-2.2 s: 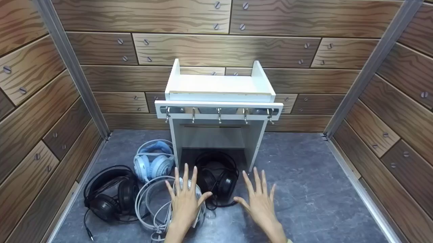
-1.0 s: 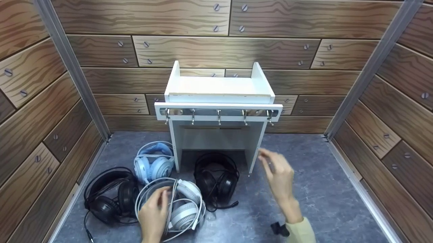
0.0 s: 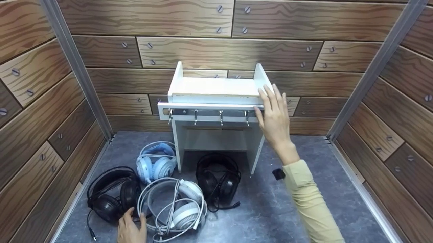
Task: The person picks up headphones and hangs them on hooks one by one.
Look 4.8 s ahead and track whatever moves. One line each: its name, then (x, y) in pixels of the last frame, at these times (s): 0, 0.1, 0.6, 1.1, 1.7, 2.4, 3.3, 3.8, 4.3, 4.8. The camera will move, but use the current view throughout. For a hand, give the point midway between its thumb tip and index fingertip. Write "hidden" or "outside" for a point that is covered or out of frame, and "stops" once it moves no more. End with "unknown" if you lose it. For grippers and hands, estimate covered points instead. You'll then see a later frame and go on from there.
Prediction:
white headphones: (175, 207) (175, 207) (174, 207) (176, 206) (177, 204) (178, 201) (180, 198) (180, 197) (178, 197) (170, 191)

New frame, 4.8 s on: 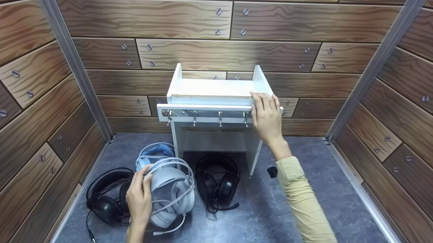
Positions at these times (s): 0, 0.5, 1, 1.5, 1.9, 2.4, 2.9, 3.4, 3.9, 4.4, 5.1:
white headphones: (169, 192) (172, 190) (169, 183) (167, 175) (165, 167) (166, 160) (168, 158) (169, 156) (173, 154) (175, 149) (173, 147)
left hand: (159, 172) (163, 168) (162, 160) (161, 152) (159, 144) (156, 135) (161, 133) (161, 131) (163, 130) (163, 130) (156, 138)

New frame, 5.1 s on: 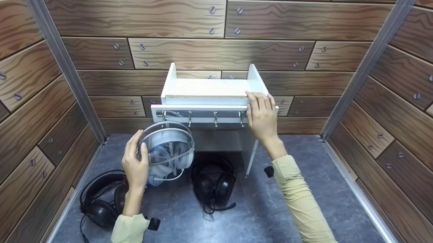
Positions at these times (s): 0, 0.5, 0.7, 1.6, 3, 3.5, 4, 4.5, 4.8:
left hand: (151, 140) (155, 149) (163, 155) (196, 179) (207, 185) (212, 186) (213, 189) stops

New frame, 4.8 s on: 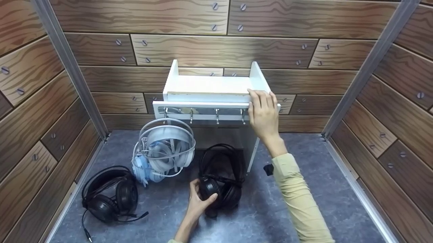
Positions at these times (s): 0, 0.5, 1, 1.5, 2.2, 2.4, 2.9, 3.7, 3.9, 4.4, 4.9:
black headphones: (221, 178) (219, 179) (219, 178) (215, 174) (200, 169) (198, 169) (194, 163) (192, 156) (193, 155) stops
left hand: (216, 188) (211, 191) (211, 191) (207, 191) (193, 188) (192, 187) (189, 182) (188, 176) (189, 175) (188, 173) (184, 174)

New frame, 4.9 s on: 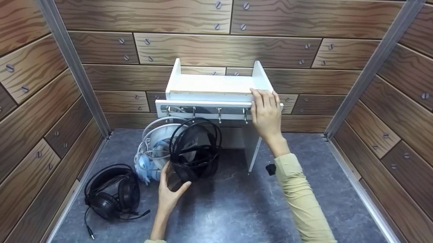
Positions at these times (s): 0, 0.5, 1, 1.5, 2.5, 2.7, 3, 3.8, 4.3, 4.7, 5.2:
left hand: (186, 173) (175, 178) (154, 183) (108, 189) (108, 204) (111, 204) (109, 204) (103, 212) (103, 211) (104, 211) (108, 214)

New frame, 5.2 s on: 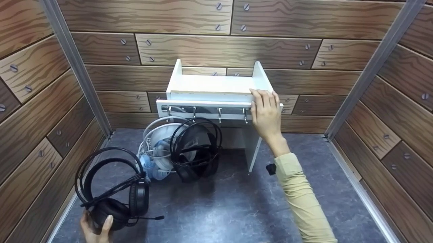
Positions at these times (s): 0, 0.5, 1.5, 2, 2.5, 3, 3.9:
black headphones: (114, 190) (125, 189) (158, 181) (172, 178) (186, 175) (199, 169) (214, 160)
left hand: (109, 213) (119, 210) (149, 201) (161, 195) (175, 192) (186, 184) (203, 173)

